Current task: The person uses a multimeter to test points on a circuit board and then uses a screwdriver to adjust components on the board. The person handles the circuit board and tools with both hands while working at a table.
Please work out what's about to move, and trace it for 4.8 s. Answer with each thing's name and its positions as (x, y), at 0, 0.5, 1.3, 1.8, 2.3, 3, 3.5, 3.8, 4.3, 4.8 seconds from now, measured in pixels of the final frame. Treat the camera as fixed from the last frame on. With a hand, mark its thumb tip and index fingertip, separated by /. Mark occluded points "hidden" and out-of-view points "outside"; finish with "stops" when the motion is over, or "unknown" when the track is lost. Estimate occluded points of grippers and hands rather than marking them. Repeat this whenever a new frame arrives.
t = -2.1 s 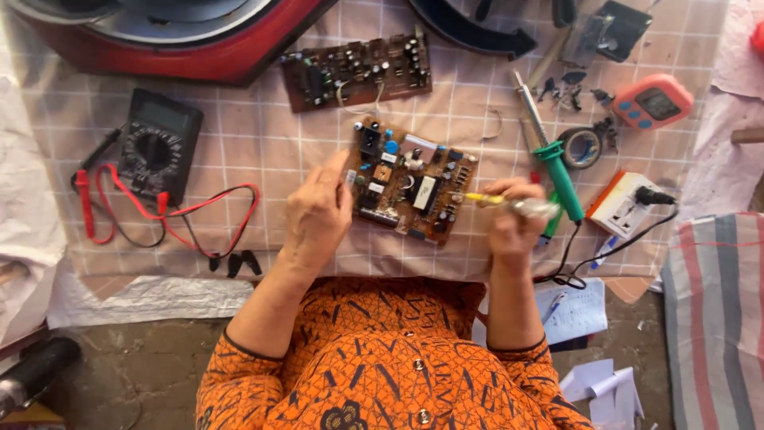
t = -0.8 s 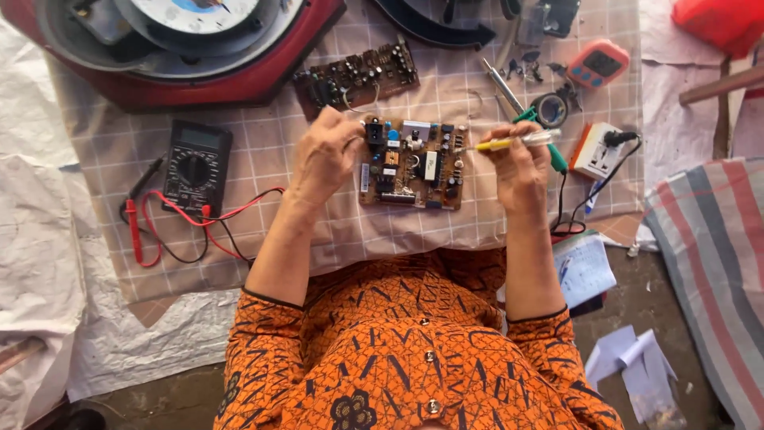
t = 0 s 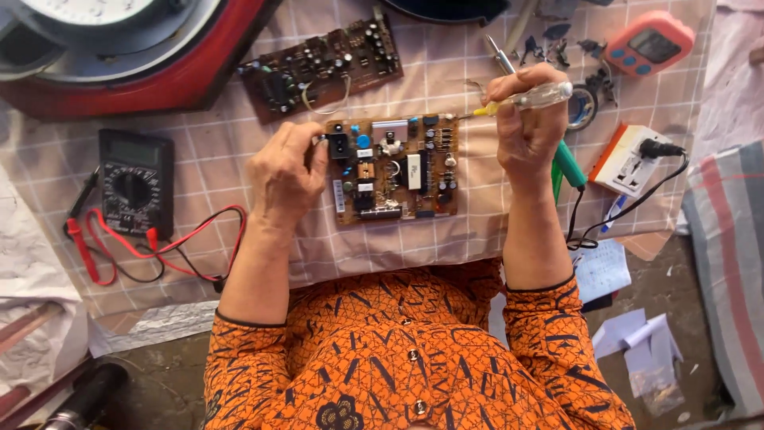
yellow tester screwdriver with clear handle: (516, 102) (507, 98) (502, 96) (502, 98) (499, 104) (462, 122) (457, 123) (462, 119) (460, 119) (490, 120)
right hand: (502, 100)/(521, 77) (489, 104)/(519, 75) (490, 96)/(511, 81) (488, 98)/(511, 85) (488, 100)/(507, 91) (451, 128)/(471, 113) (445, 128)/(464, 114) (450, 123)/(470, 109) (448, 124)/(466, 112) (477, 120)/(498, 110)

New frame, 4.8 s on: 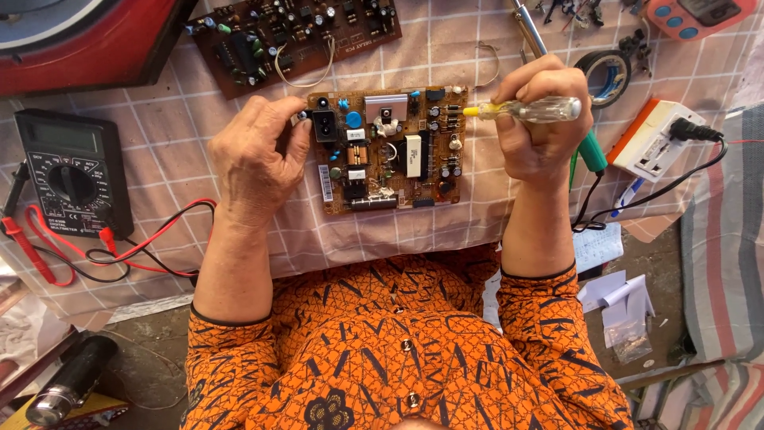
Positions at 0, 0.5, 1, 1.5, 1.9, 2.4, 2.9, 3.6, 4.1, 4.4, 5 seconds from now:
yellow tester screwdriver with clear handle: (516, 110) (503, 112) (540, 107) (524, 105) (526, 112) (539, 116) (525, 108) (537, 98) (533, 88) (526, 125) (536, 163)
left hand: (307, 113)/(303, 100) (308, 114)/(302, 98) (307, 117)/(303, 104) (306, 117)/(302, 102) (303, 118)/(300, 105) (302, 118)/(299, 104) (311, 117)/(304, 99) (313, 119)/(306, 101) (308, 137)/(304, 117) (311, 153)/(311, 133) (459, 292)/(460, 291)
right hand: (498, 108)/(528, 97) (483, 113)/(501, 98) (529, 99)/(562, 90) (510, 104)/(533, 94) (510, 112)/(537, 103) (522, 107)/(549, 106) (507, 113)/(528, 101) (513, 101)/(542, 81) (537, 67)/(583, 31) (532, 114)/(558, 91) (555, 176)/(616, 157)

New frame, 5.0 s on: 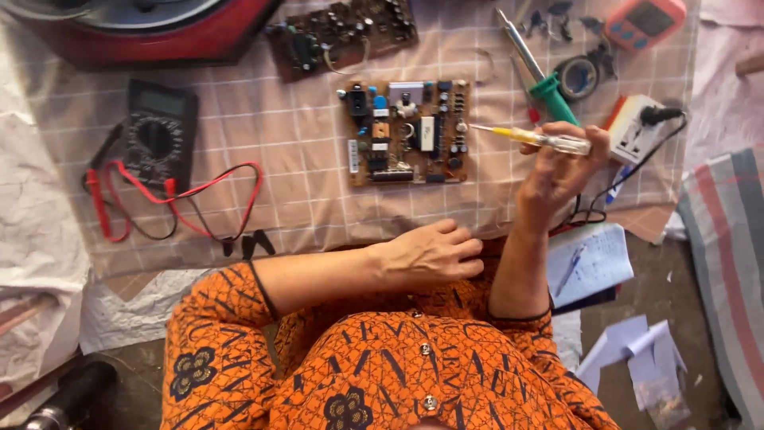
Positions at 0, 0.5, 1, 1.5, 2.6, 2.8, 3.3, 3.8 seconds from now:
yellow tester screwdriver with clear handle: (532, 139) (516, 138) (509, 136) (498, 125) (502, 97) stops
left hand: (471, 263)/(473, 262) (486, 217)/(494, 222) (482, 227)/(493, 227) (516, 198)/(513, 202) (499, 111)/(517, 84) (498, 111)/(509, 86) (499, 110)/(512, 83) (494, 109)/(521, 86)
right hand: (549, 148)/(596, 128) (533, 144)/(562, 138) (518, 149)/(549, 146) (496, 132)/(518, 129) (489, 153)/(486, 144) (490, 158)/(486, 147) (485, 157)/(481, 146) (483, 157)/(478, 145)

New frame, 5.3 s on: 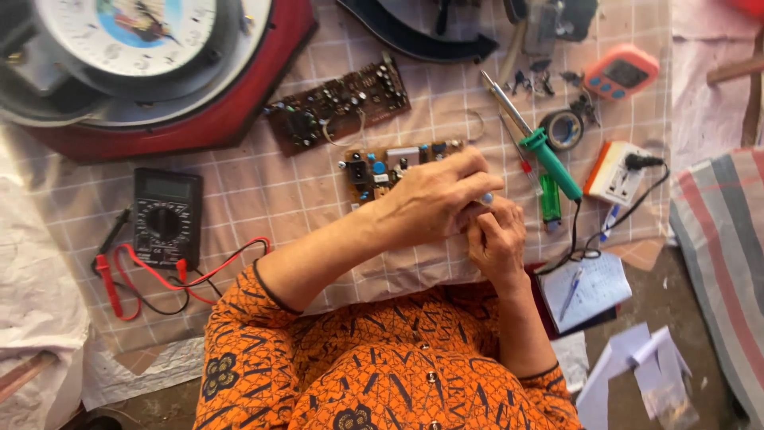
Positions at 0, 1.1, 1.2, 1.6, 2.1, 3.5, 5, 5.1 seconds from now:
yellow tester screwdriver with clear handle: (480, 197) (472, 181) (473, 175) (479, 170) (486, 162) (397, 189) stops
left hand: (489, 204)/(500, 184) (467, 189)/(476, 168) (466, 183)/(473, 164) (478, 181)/(481, 163) (478, 176)/(494, 163) (381, 206)/(380, 198) (381, 202)/(391, 197) (378, 205)/(386, 201)

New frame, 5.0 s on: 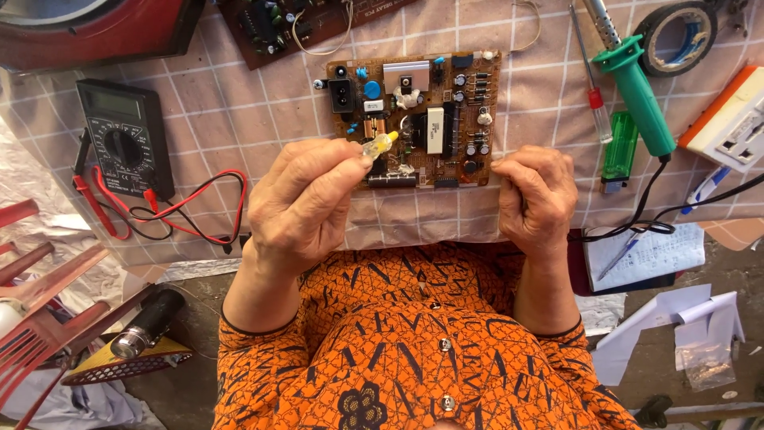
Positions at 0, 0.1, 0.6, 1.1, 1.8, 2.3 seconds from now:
yellow tester screwdriver with clear handle: (377, 147) (373, 151) (327, 176) (342, 163) (357, 170) (343, 159)
left hand: (356, 172)/(372, 164) (350, 179)/(365, 171) (312, 212)/(310, 195) (346, 186)/(356, 174) (362, 203)/(366, 195) (341, 180)/(346, 175)

